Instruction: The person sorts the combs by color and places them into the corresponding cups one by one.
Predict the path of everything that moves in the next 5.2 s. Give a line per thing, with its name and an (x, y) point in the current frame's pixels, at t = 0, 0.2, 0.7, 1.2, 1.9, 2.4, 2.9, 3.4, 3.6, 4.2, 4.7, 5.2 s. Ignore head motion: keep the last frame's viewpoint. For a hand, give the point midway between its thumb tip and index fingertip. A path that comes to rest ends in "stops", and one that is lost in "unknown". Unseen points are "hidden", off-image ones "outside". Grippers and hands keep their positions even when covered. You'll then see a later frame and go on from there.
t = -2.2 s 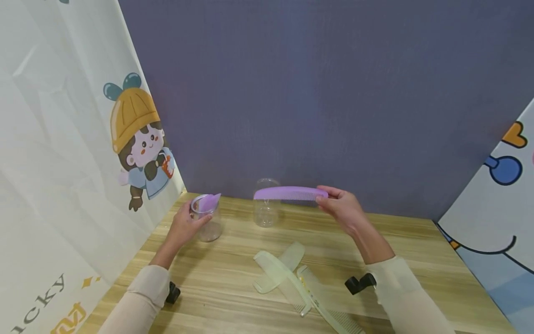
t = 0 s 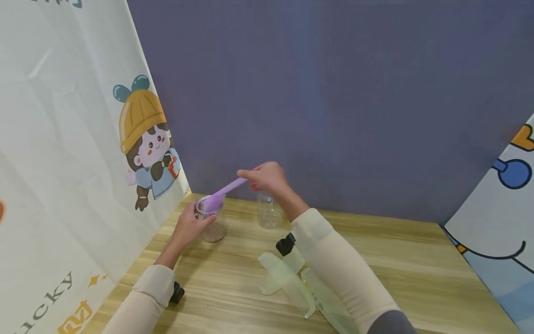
purple comb: (228, 188) (226, 189) (211, 205) stops
left hand: (207, 210) (208, 210) (208, 210) (207, 210) (209, 207) (204, 187) (231, 181) (256, 191) (257, 193) (259, 196) (266, 195) (268, 194)
right hand: (245, 175) (240, 175) (231, 175) (247, 187) (277, 201) (298, 219) (316, 249) (317, 276) (314, 282) (308, 296) (305, 305) (311, 298)

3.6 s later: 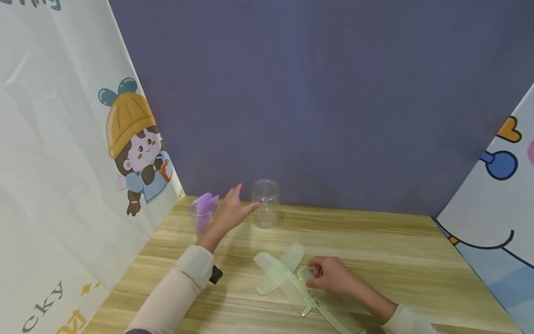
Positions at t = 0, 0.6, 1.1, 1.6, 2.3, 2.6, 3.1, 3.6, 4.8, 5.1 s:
pale green comb: (285, 279) (285, 279) (285, 278) (283, 276) (283, 264) (286, 256) (286, 250) (289, 243) (303, 196) (299, 188)
left hand: (251, 193) (253, 196) (260, 195) stops
right hand: (310, 279) (304, 294) (301, 302) (308, 295) (309, 275) (312, 257) (313, 246) (314, 237) (333, 194) (329, 186)

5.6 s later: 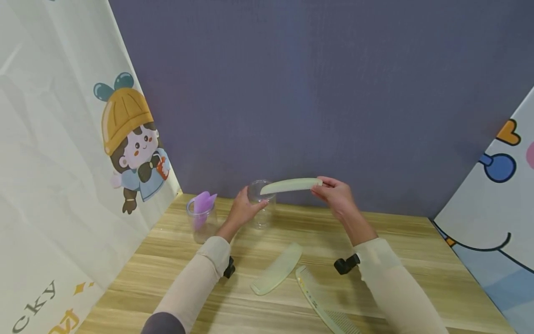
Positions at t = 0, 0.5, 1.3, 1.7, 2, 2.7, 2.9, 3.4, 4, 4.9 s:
pale green comb: (291, 185) (282, 187) (268, 195) stops
right hand: (319, 183) (309, 180) (306, 198) (302, 217) (300, 229) (294, 253) (294, 255) (296, 260) (303, 255) (309, 248)

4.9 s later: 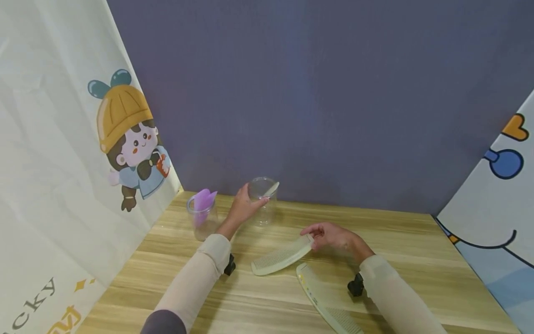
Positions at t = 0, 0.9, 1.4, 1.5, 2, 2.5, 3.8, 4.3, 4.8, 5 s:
pale green comb: (284, 257) (291, 239) (296, 223) (297, 218) (296, 193) (290, 184) (268, 190) stops
right hand: (309, 243) (319, 228) (325, 215) (326, 211) (327, 190) (318, 179) (309, 174) (303, 208) (303, 239) (303, 252)

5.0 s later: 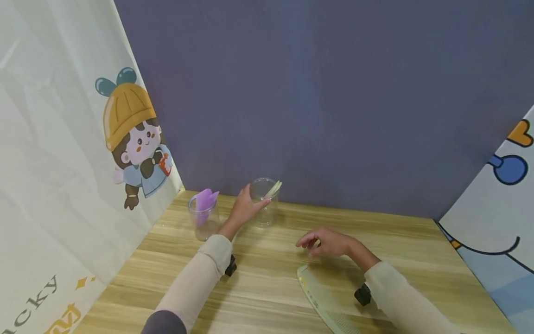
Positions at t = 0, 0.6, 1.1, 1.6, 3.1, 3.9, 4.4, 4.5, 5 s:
pale green comb with printed lettering: (323, 304) (323, 304) (308, 307) (301, 301) (301, 277) (306, 221) (305, 201) (305, 196) (299, 178)
right hand: (305, 254) (305, 278) (310, 277) (315, 273) (322, 250) (335, 211) (336, 195) (337, 191) (329, 174)

